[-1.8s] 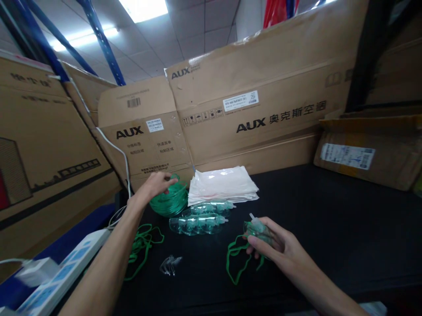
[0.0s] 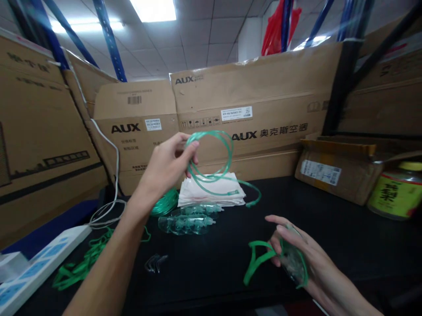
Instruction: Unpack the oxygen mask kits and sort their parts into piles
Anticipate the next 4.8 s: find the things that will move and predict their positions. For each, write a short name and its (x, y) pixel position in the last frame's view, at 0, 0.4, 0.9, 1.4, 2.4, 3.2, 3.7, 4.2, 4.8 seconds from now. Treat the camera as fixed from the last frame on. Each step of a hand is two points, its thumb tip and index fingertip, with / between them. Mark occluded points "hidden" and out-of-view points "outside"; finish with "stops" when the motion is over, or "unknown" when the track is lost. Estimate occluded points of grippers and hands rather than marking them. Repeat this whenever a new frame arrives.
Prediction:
clear oxygen mask with green strap: (292, 261) (297, 264) (308, 233) (270, 238) (255, 233) (253, 232) (274, 240) (306, 204) (259, 248)
coiled green oxygen tube: (212, 161) (242, 246) (248, 252) (252, 268) (245, 287) (241, 288) (237, 289) (236, 274) (246, 270)
left hand: (198, 144)/(199, 148) (234, 279)/(240, 259) (234, 251)/(228, 237) (227, 252)/(236, 234) (234, 246)/(235, 244) (225, 245)/(224, 246) (216, 250)/(212, 250) (209, 247)/(210, 246) (225, 248)/(226, 240)
right hand: (273, 223)/(266, 219) (269, 238)/(266, 240) (276, 240)/(291, 248) (266, 246)/(257, 240) (241, 241)/(242, 243) (238, 238)/(242, 242) (253, 248)/(261, 251) (272, 228)/(280, 222) (250, 251)/(246, 247)

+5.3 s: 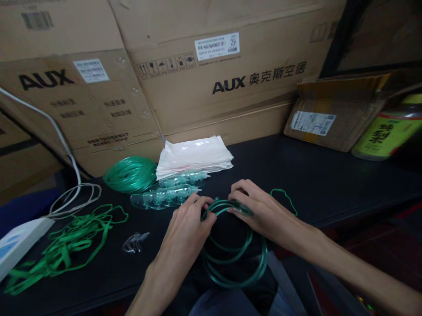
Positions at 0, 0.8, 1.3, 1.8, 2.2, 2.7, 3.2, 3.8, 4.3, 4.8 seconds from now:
clear oxygen mask with green strap: (241, 208) (237, 209) (236, 209) (238, 209) (236, 216) (242, 198) (224, 211) (224, 215) (225, 214) (225, 218)
coiled green oxygen tube: (234, 242) (224, 236) (224, 236) (217, 232) (218, 238) (216, 244) (223, 236) (222, 237) (220, 233) (220, 234)
left hand: (208, 211)/(214, 203) (197, 207)/(198, 204) (201, 209)/(204, 204) (191, 208)/(192, 202) (211, 215)/(221, 207) (202, 216)/(209, 206) (201, 215)/(206, 207) (206, 216)/(213, 206) (206, 217)/(211, 210) (207, 219)/(213, 218)
right hand: (232, 209)/(228, 206) (231, 207)/(226, 207) (231, 209)/(227, 208) (229, 210)/(229, 208) (225, 222)/(225, 215) (232, 198)/(234, 199) (211, 206)/(217, 212) (213, 206)/(219, 223) (213, 208)/(220, 223) (215, 210)/(222, 228)

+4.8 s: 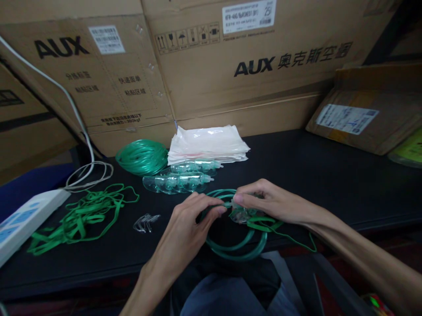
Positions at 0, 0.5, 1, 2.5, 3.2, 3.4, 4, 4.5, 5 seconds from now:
clear oxygen mask with green strap: (243, 210) (244, 209) (244, 209) (237, 203) (240, 168) (245, 146) (242, 160) (248, 159) (253, 149)
coiled green oxygen tube: (234, 226) (236, 225) (236, 224) (233, 243) (238, 211) (243, 194) (259, 205) (262, 198) (261, 202)
left hand: (221, 208)/(227, 209) (224, 208)/(228, 210) (222, 206)/(226, 215) (211, 212)/(215, 205) (219, 187)/(227, 191) (221, 173)/(232, 174) (239, 179)/(246, 180) (248, 184)/(242, 170) (240, 171)/(244, 169)
right hand: (233, 200)/(237, 220) (236, 197)/(237, 218) (236, 198)/(241, 218) (244, 225)/(233, 189) (247, 185)/(248, 152) (248, 174)/(238, 162) (247, 184)/(239, 177) (257, 169)/(264, 177) (253, 176)/(263, 184)

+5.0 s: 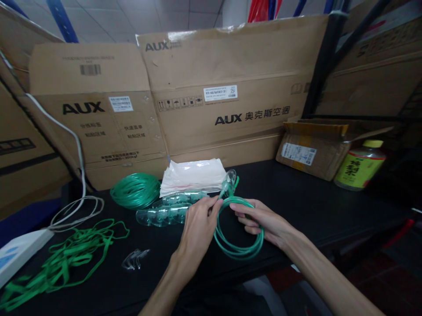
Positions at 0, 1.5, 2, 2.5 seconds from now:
clear oxygen mask with green strap: (229, 183) (253, 182) stops
coiled green oxygen tube: (238, 228) (247, 222) stops
left hand: (221, 202)/(225, 199) (229, 171)/(219, 170) (225, 173)/(221, 167) (217, 167)/(212, 164)
right hand: (230, 206)/(239, 212) (239, 191)/(241, 199) (240, 190)/(248, 200) (240, 191)/(246, 198)

